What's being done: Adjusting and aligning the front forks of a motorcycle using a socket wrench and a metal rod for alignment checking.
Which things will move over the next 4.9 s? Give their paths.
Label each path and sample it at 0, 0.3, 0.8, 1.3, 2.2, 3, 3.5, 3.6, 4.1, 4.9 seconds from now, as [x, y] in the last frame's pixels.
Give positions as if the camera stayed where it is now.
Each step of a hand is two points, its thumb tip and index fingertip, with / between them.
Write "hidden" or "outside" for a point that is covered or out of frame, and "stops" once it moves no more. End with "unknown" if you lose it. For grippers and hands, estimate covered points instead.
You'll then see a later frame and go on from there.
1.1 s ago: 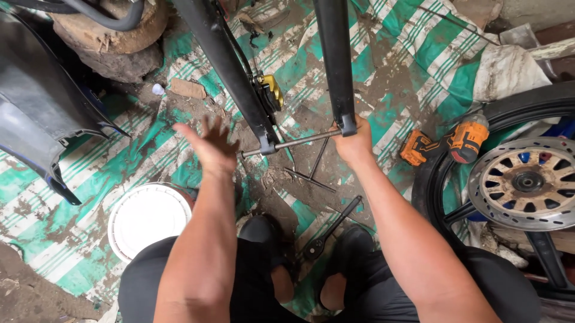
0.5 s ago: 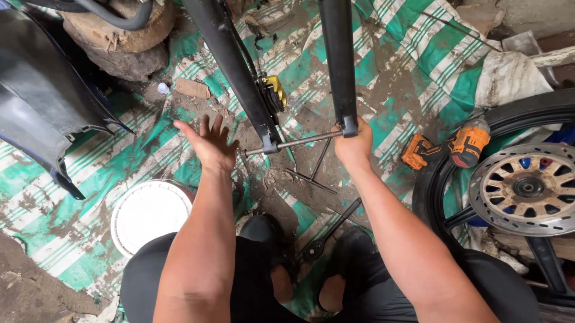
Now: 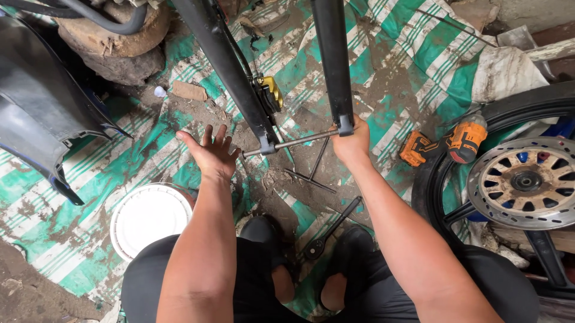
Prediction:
metal axle rod: [292, 143] [292, 142] [292, 143] [292, 144] [304, 140] [309, 134] stops
left hand: [176, 130]/[207, 127] [175, 124]/[203, 120] [192, 109]/[222, 100] [173, 117]/[203, 110] [196, 116]/[228, 96] [187, 107]/[205, 107] [338, 162]/[333, 153] [339, 157]/[335, 144] [352, 141]/[347, 141] [346, 150]/[347, 141]
right hand: [331, 132]/[335, 125] [331, 133]/[335, 127] [331, 136]/[335, 130] [328, 136]/[334, 131] [326, 135]/[331, 132] [335, 145]/[332, 119] [337, 139]/[337, 128] [337, 137]/[338, 129] [362, 142]/[360, 132] [325, 224]/[326, 225]

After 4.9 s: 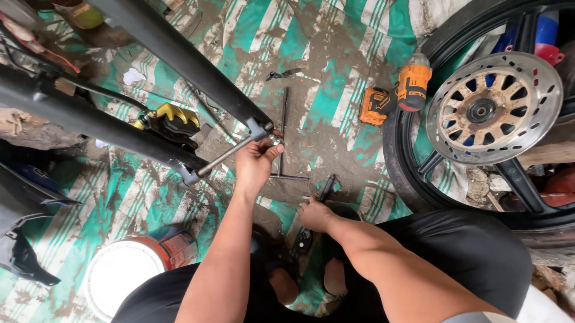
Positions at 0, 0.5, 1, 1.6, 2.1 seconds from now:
black ratchet wrench: [315, 214] [316, 182] [323, 173] [298, 192] [292, 196]
right hand: [311, 214]/[312, 214] [299, 189]/[307, 183] [307, 154]/[305, 130] [288, 162]/[291, 153] [280, 165]/[285, 155]

